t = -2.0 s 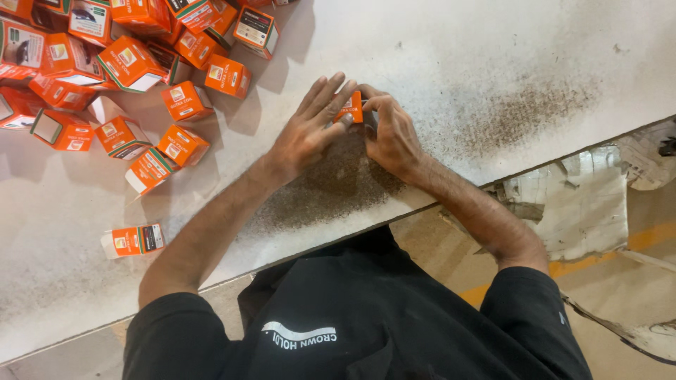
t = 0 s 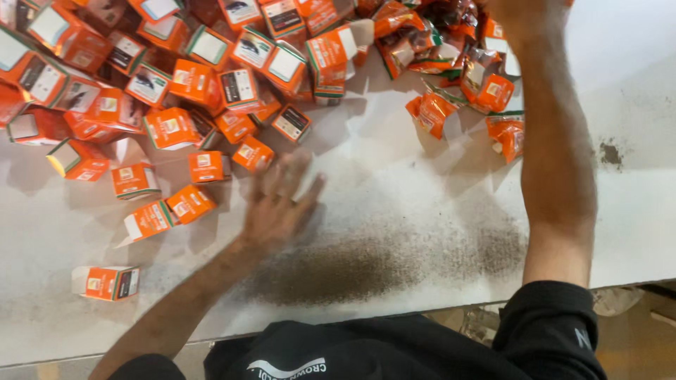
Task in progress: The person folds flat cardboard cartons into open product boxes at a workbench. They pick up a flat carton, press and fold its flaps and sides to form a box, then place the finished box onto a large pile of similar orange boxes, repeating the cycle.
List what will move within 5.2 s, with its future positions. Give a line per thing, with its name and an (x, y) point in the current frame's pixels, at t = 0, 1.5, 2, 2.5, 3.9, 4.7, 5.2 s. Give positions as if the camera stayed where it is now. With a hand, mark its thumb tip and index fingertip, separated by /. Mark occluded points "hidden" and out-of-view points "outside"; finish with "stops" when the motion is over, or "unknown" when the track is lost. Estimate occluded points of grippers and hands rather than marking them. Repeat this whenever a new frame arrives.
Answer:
small orange carton: hidden hidden hidden hidden (407, 133) (407, 133) (345, 138)
left hand: (319, 202)/(323, 171) (334, 152)/(347, 127) (234, 178)/(242, 167) (228, 186)/(226, 161) unknown

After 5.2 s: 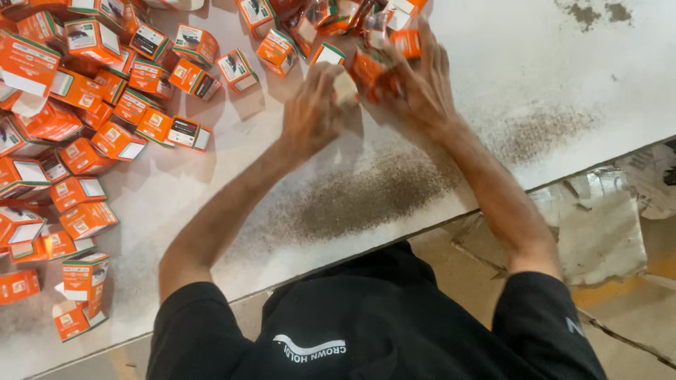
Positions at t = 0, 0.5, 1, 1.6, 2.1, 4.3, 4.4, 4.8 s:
small orange carton: (343, 89) (386, 136) (368, 150) (352, 158) (354, 152) hidden (197, 112) (197, 112)
orange and green plastic packet: hidden (362, 60) (324, 122) (355, 164) (345, 145) hidden hidden hidden
left hand: (358, 103)/(339, 61) (372, 90)/(354, 45) (318, 136)/(322, 129) (350, 167)/(337, 157) (343, 147)/(349, 137) unknown
right hand: (377, 89)/(390, 36) (376, 159)/(392, 118) (363, 168)/(368, 140) (351, 173)/(353, 144) (349, 176)/(367, 141) (342, 174)/(369, 128) (353, 165)/(396, 115) (368, 167)/(403, 122)

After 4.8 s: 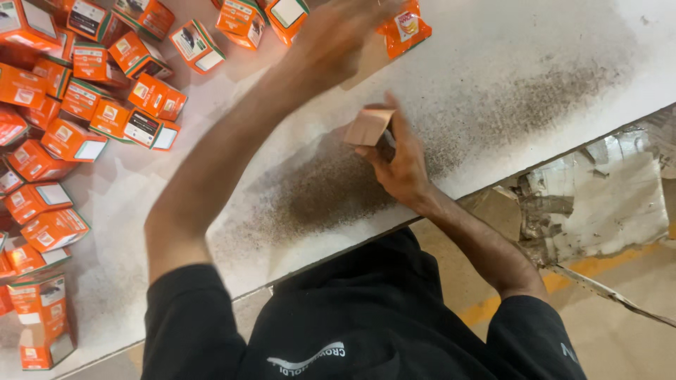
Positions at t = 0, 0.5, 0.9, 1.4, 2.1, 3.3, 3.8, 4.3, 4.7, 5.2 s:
small orange carton: (370, 128) (353, 132) (346, 124) (345, 121) (337, 126) (353, 143) (272, 115) (179, 81) stops
small orange carton: hidden hidden hidden hidden hidden hidden hidden hidden (361, 113) (364, 132)
orange and green plastic packet: (405, 30) (339, 58) (346, 144) (337, 124) (334, 131) hidden hidden hidden hidden hidden
left hand: (358, 34)/(382, 14) (342, 70)/(343, 31) (332, 141)/(340, 136) (343, 136)/(321, 110) (333, 141)/(335, 119) (349, 153)/(343, 148) (229, 82)/(224, 71) (317, 24)/(307, 10) (370, 22)/(367, 6) (332, 124)/(314, 99)
right hand: (359, 146)/(396, 91) (352, 148)/(358, 111) (357, 153)/(356, 116) (354, 152)/(356, 111) (350, 152)/(340, 114) (353, 153)/(364, 129) (334, 158)/(359, 101) (339, 144)/(376, 89) (357, 138)/(368, 94) (348, 147)/(355, 113)

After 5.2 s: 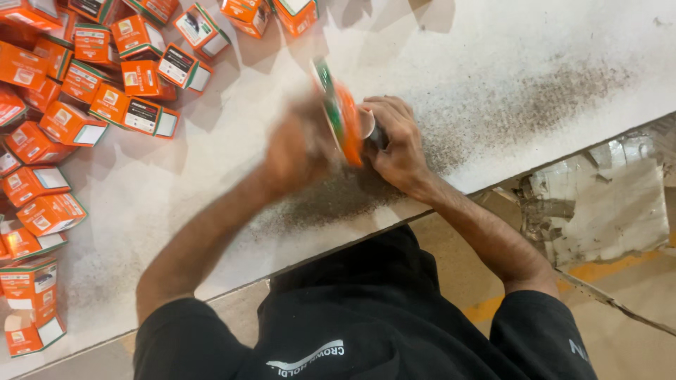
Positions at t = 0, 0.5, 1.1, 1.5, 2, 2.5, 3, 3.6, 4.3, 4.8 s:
small orange carton: (369, 127) (359, 120) (355, 108) (357, 115) (346, 113) (339, 118) (344, 112) (354, 120) (280, 88) (216, 61)
orange and green plastic packet: (340, 114) (358, 128) (353, 117) (356, 121) (351, 116) (339, 118) hidden hidden hidden hidden
left hand: (337, 117)/(320, 90) (362, 146)/(350, 118) (346, 128)/(351, 106) (348, 122)/(354, 114) (340, 115)/(342, 103) (331, 117)/(338, 102) (328, 106)/(349, 101) (350, 134)/(348, 119) (239, 35)/(226, 3) (355, 5)/(361, 2)
right hand: (351, 141)/(360, 107) (352, 145)/(360, 109) (354, 139)/(360, 105) (353, 142)/(361, 103) (352, 142)/(367, 94) (362, 134)/(365, 96) (373, 136)/(351, 104) (368, 135)/(370, 112) (337, 143)/(357, 93) (384, 105)/(410, 69)

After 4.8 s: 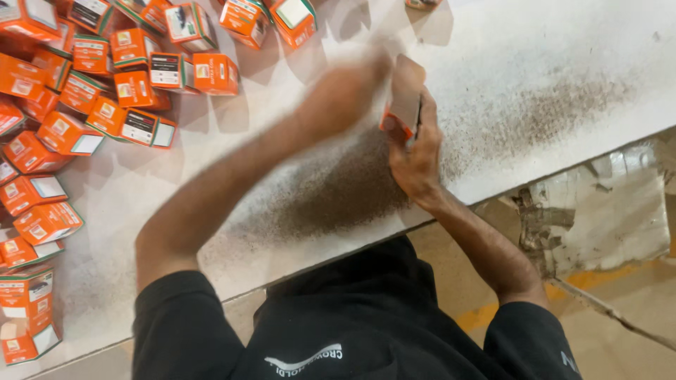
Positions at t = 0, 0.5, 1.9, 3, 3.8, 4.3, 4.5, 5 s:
small orange carton: (402, 100) (372, 113) (349, 121) (352, 131) (139, 27) hidden hidden hidden
small orange carton: hidden hidden hidden hidden hidden hidden (380, 113) (359, 126)
right hand: (382, 116)/(409, 81) (359, 134)/(383, 97) (348, 150)/(367, 114) (365, 143)/(372, 118) (338, 156)/(357, 106) (368, 131)/(424, 88) (365, 131)/(384, 95) (350, 151)/(367, 112)

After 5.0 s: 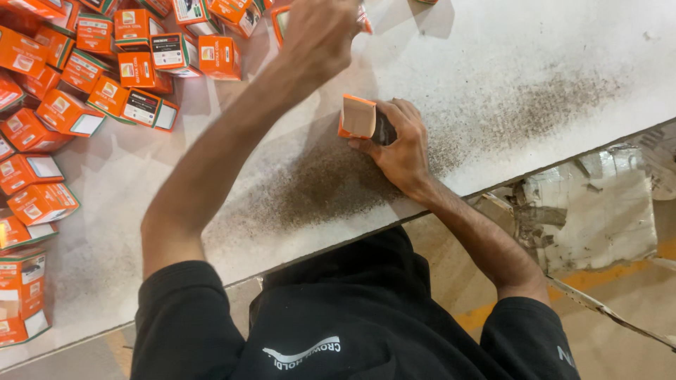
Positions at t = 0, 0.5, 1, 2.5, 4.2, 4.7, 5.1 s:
orange and green plastic packet: (359, 19) (362, 133) (357, 121) hidden hidden hidden hidden
orange and green plastic packet: hidden hidden hidden hidden outside outside (311, 35)
left hand: (355, 25)/(354, 14) (352, 126)/(355, 119) (350, 112)/(352, 99) (346, 137)/(346, 128) unknown
right hand: (350, 143)/(369, 104) (354, 138)/(363, 110) (348, 146)/(363, 100) (364, 138)/(370, 117) (339, 143)/(368, 87) (351, 130)/(382, 84) (349, 138)/(358, 97)

